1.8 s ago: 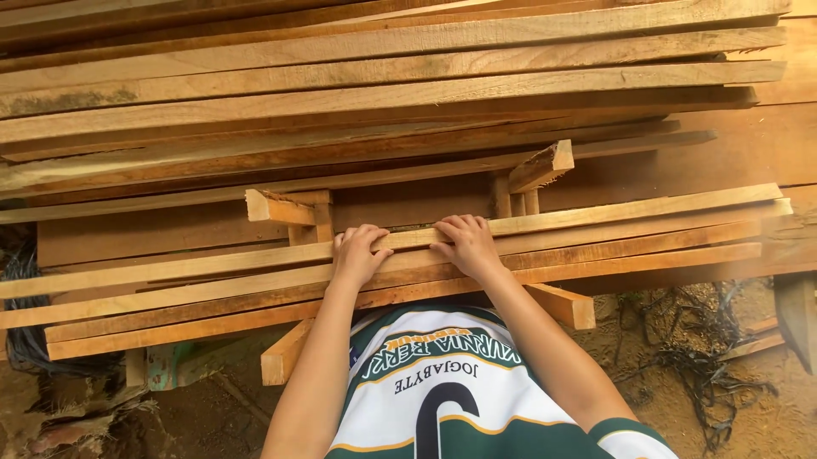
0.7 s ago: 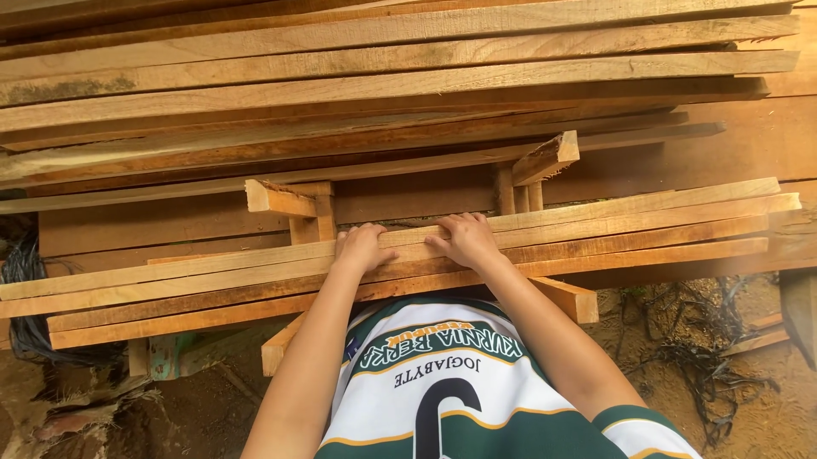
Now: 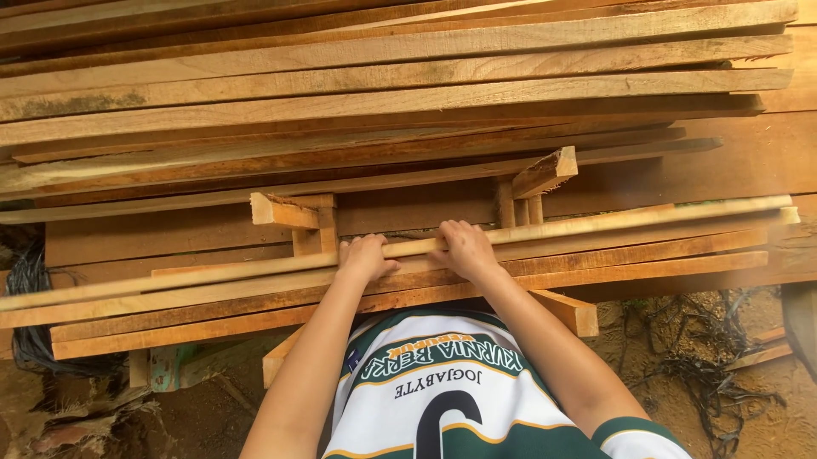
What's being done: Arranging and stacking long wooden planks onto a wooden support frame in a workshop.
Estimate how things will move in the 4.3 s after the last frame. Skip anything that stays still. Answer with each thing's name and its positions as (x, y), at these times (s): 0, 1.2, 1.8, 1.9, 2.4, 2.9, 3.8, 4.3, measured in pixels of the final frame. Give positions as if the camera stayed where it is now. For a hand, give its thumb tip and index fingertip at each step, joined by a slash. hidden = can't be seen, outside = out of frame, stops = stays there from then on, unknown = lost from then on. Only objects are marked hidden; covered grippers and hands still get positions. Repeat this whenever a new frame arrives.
left hand: (396, 267)/(384, 246) (395, 262)/(386, 245) (398, 269)/(385, 243) (396, 270)/(385, 245) (395, 268)/(382, 241) (391, 269)/(381, 243) (415, 291)/(383, 239) (402, 271)/(385, 245)
right hand: (434, 253)/(445, 239) (424, 251)/(427, 238) (425, 253)/(428, 236) (427, 260)/(432, 242) (421, 252)/(421, 238) (417, 249)/(422, 239) stops

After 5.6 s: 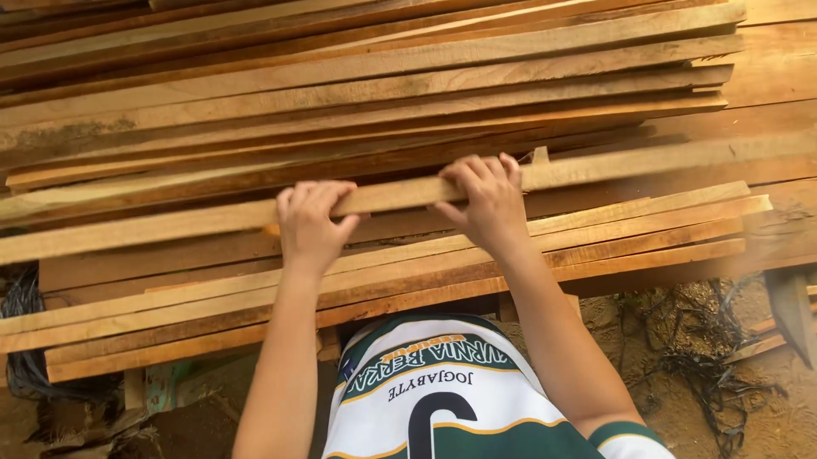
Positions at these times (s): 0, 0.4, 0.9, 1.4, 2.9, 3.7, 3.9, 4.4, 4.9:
long pale curved wooden plank: (400, 194) (403, 306) (395, 318) (400, 322) (402, 324) (404, 324) (401, 323) (396, 322) (389, 326)
left hand: (354, 218)/(353, 189) (386, 316)/(381, 293) (382, 328)/(378, 305) (379, 329)/(377, 307) (394, 325)/(385, 311) (395, 323)/(397, 303) (394, 323)/(396, 302) (398, 322)/(401, 299) (399, 318)/(401, 295)
right hand: (438, 210)/(442, 177) (448, 307)/(451, 284) (443, 315)/(443, 292) (444, 321)/(441, 294) (436, 321)/(448, 298) (441, 316)/(434, 296) (439, 314)/(433, 295) (408, 268)/(418, 245) (404, 265)/(419, 248)

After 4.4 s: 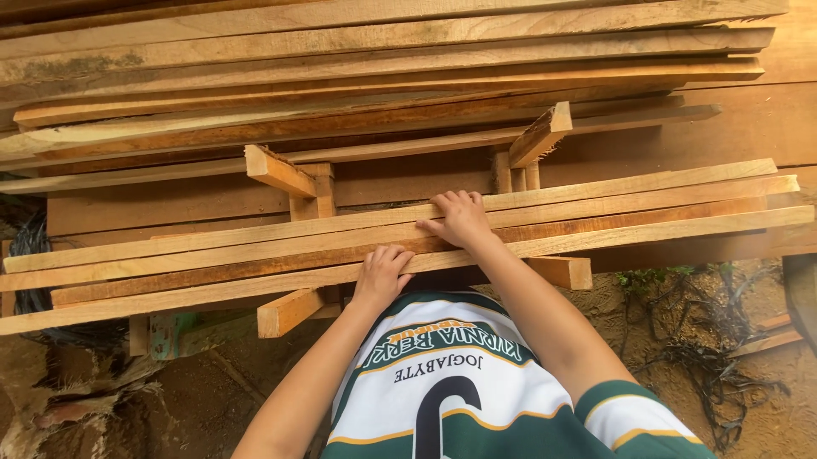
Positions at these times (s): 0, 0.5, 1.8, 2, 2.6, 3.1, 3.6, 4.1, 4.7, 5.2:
long thin pale wooden plank: (363, 149) (363, 149) (363, 149) (363, 149) (363, 149) (363, 149) (363, 149) (391, 151) (414, 123) (414, 206)
left hand: (408, 278)/(411, 256) (408, 275)/(411, 252) (409, 275)/(411, 255) (404, 276)/(406, 255) (409, 273)/(410, 251) (424, 269)/(409, 256) (435, 265)/(411, 256) (392, 184)/(372, 158) (368, 158)/(369, 138) (375, 231)/(378, 208)
right hand: (420, 224)/(431, 203) (417, 220)/(432, 207) (419, 218)/(434, 203) (420, 219)/(433, 204) (422, 221)/(433, 198) (421, 219)/(434, 202) (418, 193)/(428, 182) (428, 169)/(428, 156) (476, 140)/(484, 115) (461, 216)/(470, 194)

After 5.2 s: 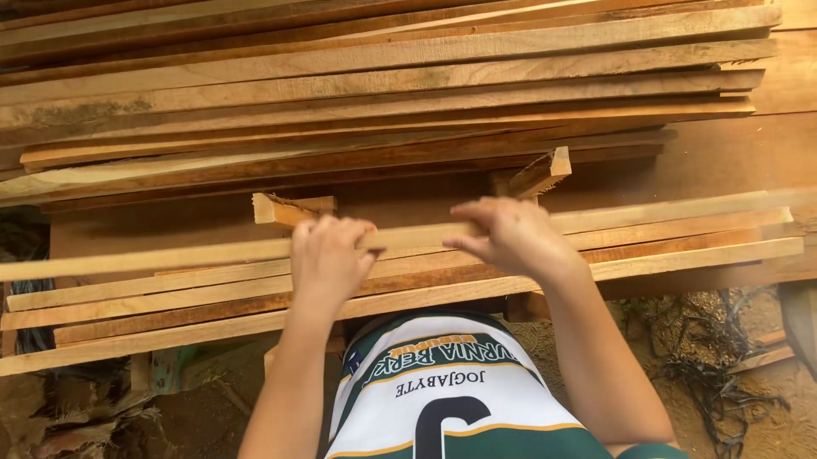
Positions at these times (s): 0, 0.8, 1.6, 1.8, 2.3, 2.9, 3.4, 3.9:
long thin pale wooden plank: (402, 237) (402, 260) (402, 271) (404, 273) (406, 268) (406, 267) (405, 271) (407, 275)
left hand: (367, 256)/(370, 233) (387, 273)/(378, 254) (392, 285)/(380, 262) (392, 287)/(381, 264) (393, 286)/(384, 266) (396, 291)/(390, 262) (399, 292)/(386, 264) (402, 293)/(389, 271)
right hand: (448, 243)/(457, 220) (437, 266)/(437, 247) (434, 273)/(439, 255) (429, 275)/(441, 257) (433, 278)/(444, 258) (429, 282)/(430, 257) (426, 281)/(432, 259) (430, 285)/(435, 263)

